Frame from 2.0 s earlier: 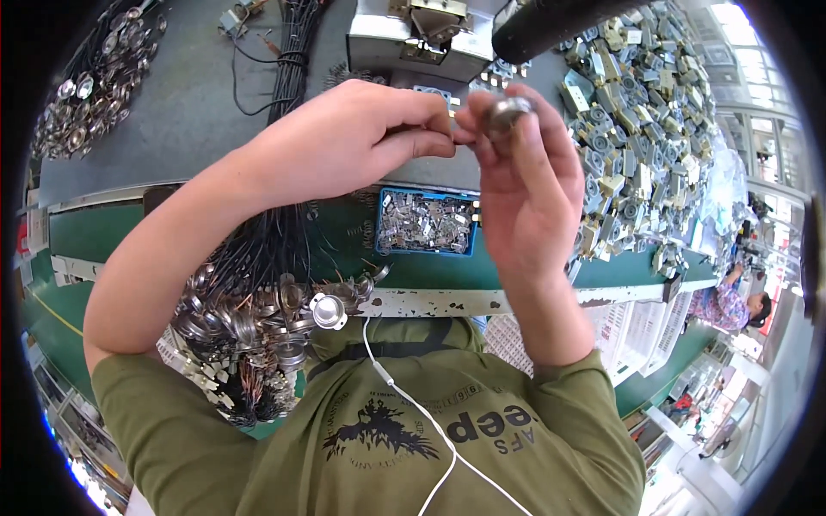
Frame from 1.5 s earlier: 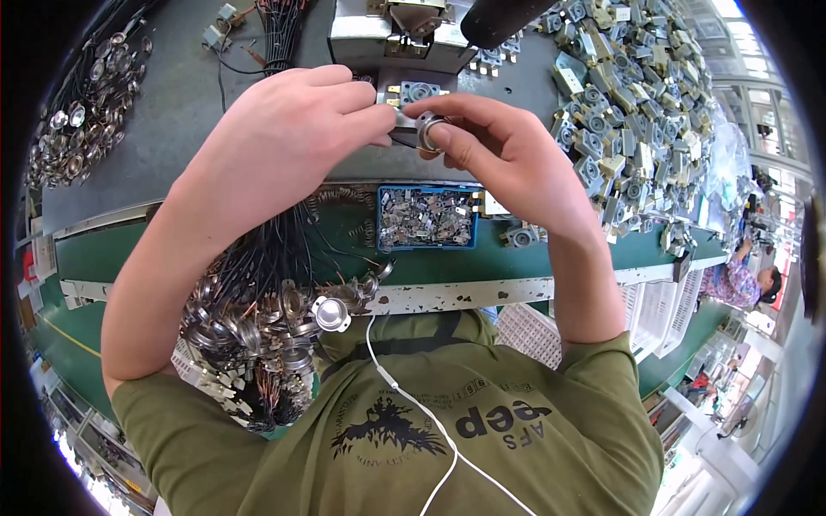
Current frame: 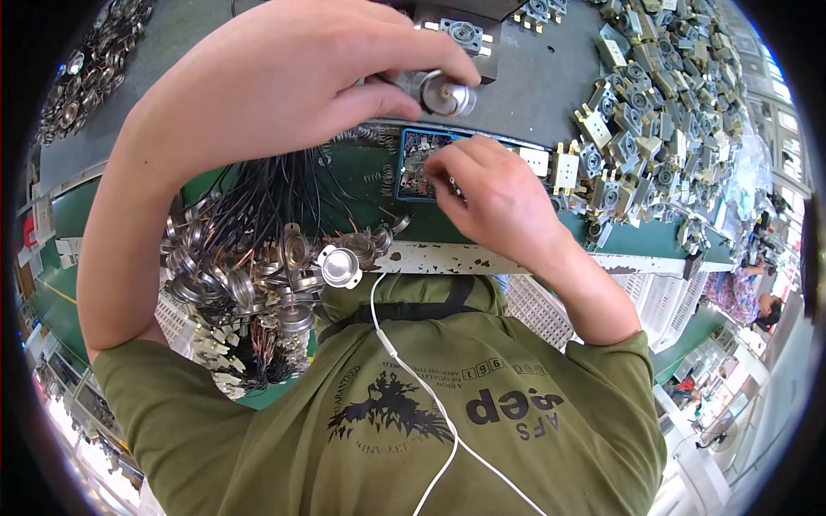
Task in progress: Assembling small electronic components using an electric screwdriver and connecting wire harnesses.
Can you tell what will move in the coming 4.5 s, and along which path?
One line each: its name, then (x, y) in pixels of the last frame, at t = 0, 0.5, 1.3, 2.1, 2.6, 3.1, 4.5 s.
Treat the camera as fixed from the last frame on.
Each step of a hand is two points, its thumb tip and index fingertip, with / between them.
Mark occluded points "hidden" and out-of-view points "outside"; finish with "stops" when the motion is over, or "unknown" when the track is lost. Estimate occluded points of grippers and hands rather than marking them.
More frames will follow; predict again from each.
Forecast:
round metal capsule with black wire: (445, 94) (424, 141) (464, 32) stops
left hand: (398, 110)/(453, 76) (379, 141)/(431, 120) (442, 51)/(456, 27) (435, 53)/(467, 31) (439, 53)/(461, 35) (440, 50)/(465, 29) (432, 47)/(453, 25)
right hand: (436, 186)/(435, 172) (450, 174)/(444, 159) (626, 67)/(641, 34) unknown

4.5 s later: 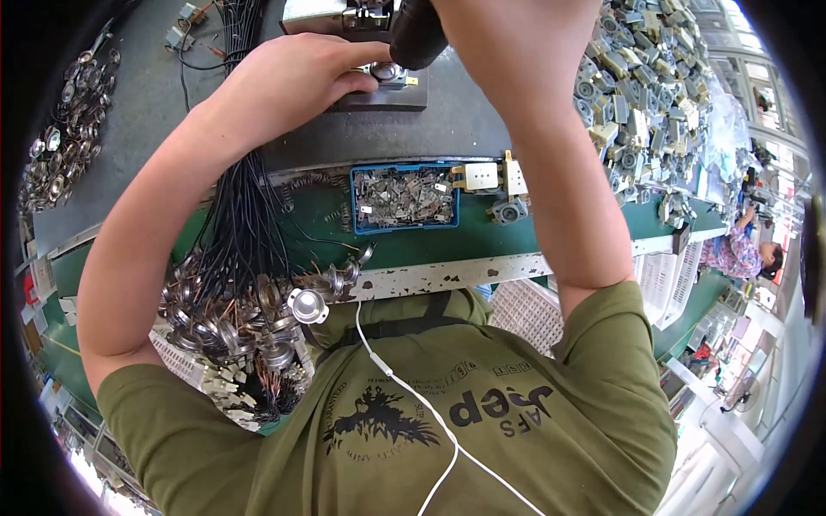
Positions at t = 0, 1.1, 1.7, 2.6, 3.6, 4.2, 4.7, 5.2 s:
black electric screwdriver: (419, 28) outside outside outside (381, 2) (394, 6) (355, 30) (356, 29)
left hand: (366, 85)/(384, 57) (425, 214)/(425, 199) (383, 153)/(390, 144) (358, 93)/(359, 82) (359, 85)/(355, 74) (359, 94)/(355, 82) (360, 85)/(348, 68) (370, 86)/(351, 65)

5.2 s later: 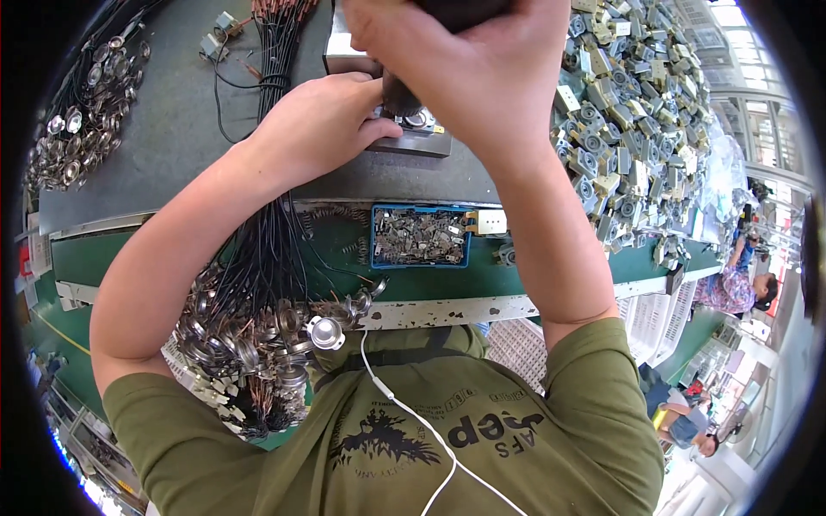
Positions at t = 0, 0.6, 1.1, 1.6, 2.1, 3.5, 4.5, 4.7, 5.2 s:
black electric screwdriver: (403, 88) (431, 49) (449, 27) stops
grey thermostat housing with brass tabs: (426, 124) (419, 142) hidden hidden hidden hidden hidden hidden hidden
grey thermostat housing with brass tabs: hidden hidden (536, 106) (435, 133) (413, 119) stops
left hand: (393, 127)/(376, 104) (382, 155)/(408, 126) (247, 66)/(241, 46) (302, 152)/(308, 142) (294, 100)/(311, 78) (241, 268)/(252, 267) (243, 176)/(212, 177) (235, 171)/(206, 173) (291, 230)/(284, 225)

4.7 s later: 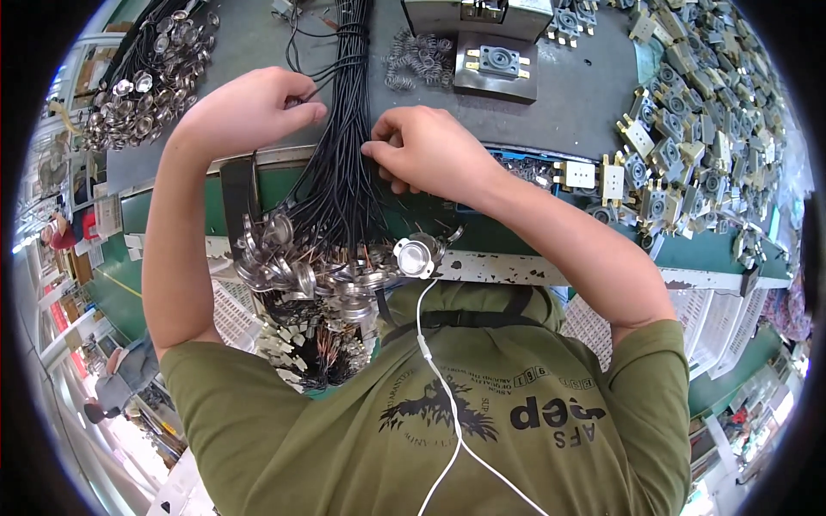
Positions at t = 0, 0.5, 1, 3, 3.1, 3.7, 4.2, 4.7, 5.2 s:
round metal capsule with black wire: hidden hidden hidden (514, 119) (508, 118) (568, 45) (530, 96) (511, 111) (510, 49)
left hand: (318, 114)/(287, 117) (376, 167)/(368, 164) (345, 184)/(344, 190) (496, 96)/(506, 76) (491, 103)/(503, 84) (499, 96)/(502, 82) (456, 96)/(462, 84) (474, 117)/(454, 95) (469, 58)/(497, 30)
right hand: (365, 154)/(385, 153) (395, 127)/(403, 132) (393, 144)/(390, 131) (542, 159)/(519, 125) (544, 153)/(521, 121) (575, 53)/(569, 23) (527, 104)/(509, 72) (514, 121)/(495, 87) (667, 32)/outside

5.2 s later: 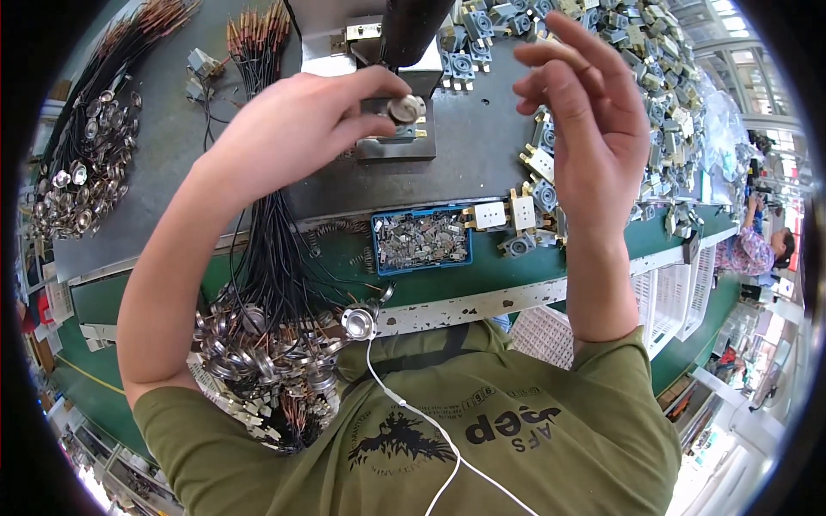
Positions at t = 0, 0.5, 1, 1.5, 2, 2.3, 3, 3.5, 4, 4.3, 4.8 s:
black electric screwdriver: (413, 26) (427, 20) outside outside (383, 3) (398, 23) (477, 49) outside outside outside (393, 21)
round metal capsule with black wire: (405, 110) (398, 122) (392, 123) stops
left hand: (367, 128)/(391, 92) (378, 136)/(387, 112) (379, 139)/(391, 114) (383, 140)/(392, 116) (379, 138)/(393, 113) (379, 140)/(395, 114) (379, 136)/(391, 110) (390, 142)/(390, 118) stops
right hand: (552, 67)/(534, 21) outside unknown

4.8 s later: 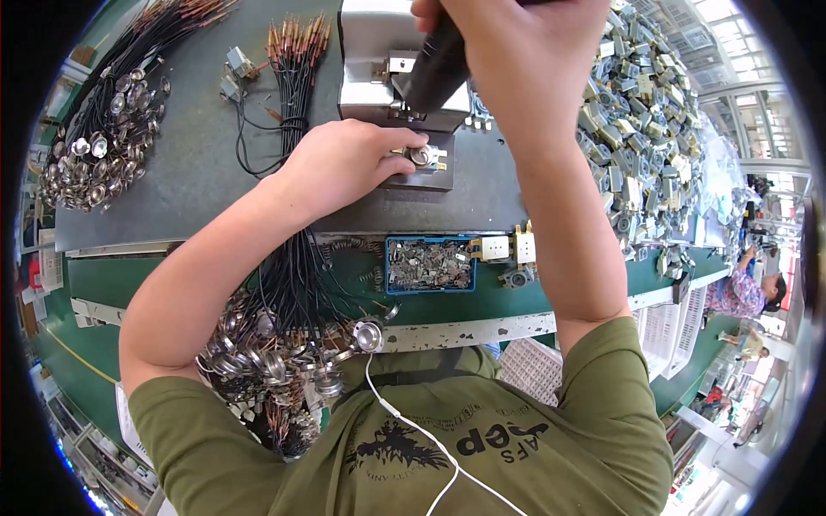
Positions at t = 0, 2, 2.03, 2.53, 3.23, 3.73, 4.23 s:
black electric screwdriver: (439, 62) (552, 132) (563, 127) (508, 52) (455, 45) (418, 51) (431, 65)
left hand: (409, 168)/(417, 145) (419, 274)/(421, 273) (419, 275)/(420, 273) (428, 278)/(429, 272) (436, 272)/(442, 264) (409, 236)/(427, 224) (386, 161)/(383, 152)

